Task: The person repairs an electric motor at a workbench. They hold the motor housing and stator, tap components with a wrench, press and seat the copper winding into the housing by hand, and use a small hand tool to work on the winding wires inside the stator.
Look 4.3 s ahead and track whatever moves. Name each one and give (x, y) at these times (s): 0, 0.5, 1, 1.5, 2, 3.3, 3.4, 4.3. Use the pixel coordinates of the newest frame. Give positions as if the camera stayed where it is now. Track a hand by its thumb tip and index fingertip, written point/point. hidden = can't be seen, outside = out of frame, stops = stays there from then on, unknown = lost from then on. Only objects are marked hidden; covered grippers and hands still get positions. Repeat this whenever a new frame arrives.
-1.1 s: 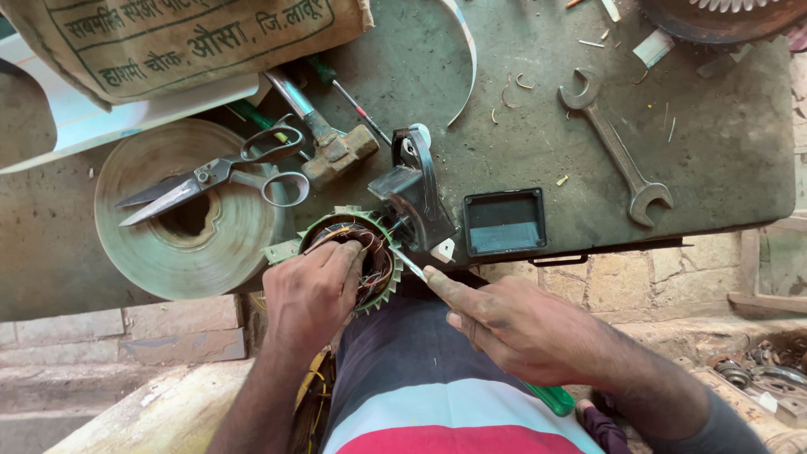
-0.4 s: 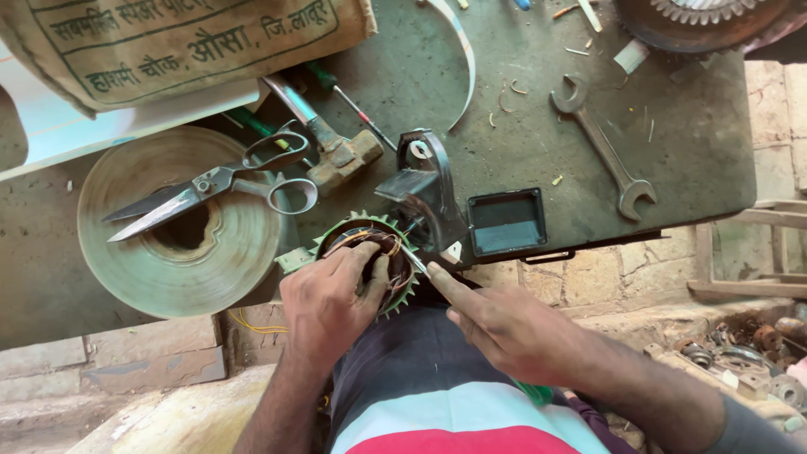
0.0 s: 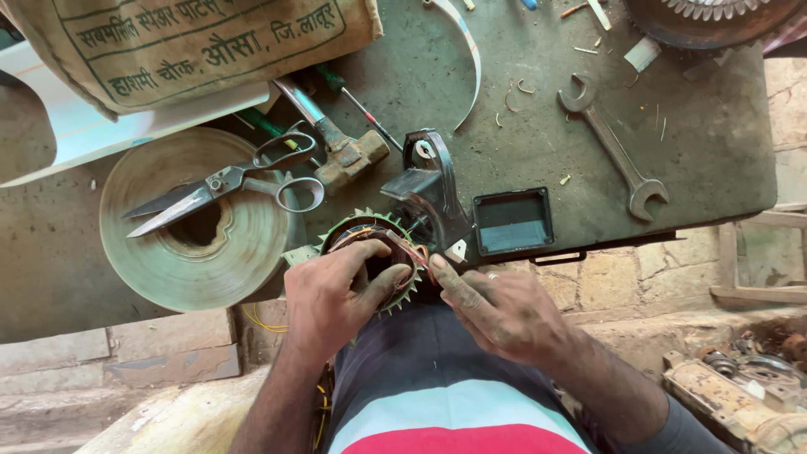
green-handled screwdriver: (456, 303) (472, 291) (515, 260) (495, 277) (502, 288) (489, 315) (488, 314) (507, 271)
left hand: (403, 268)/(387, 246) (351, 276)/(357, 263) (224, 341)/(216, 305) (377, 285)/(375, 274) (369, 281)/(368, 280) (371, 279)/(361, 277) (368, 282)/(365, 275) (356, 279)/(358, 275)
right hand: (449, 296)/(437, 258) (465, 290)/(462, 252) (507, 274)/(514, 223) (493, 292)/(482, 241) (502, 301)/(493, 249) (488, 328)/(477, 281) (487, 327)/(476, 280) (500, 295)/(481, 252)

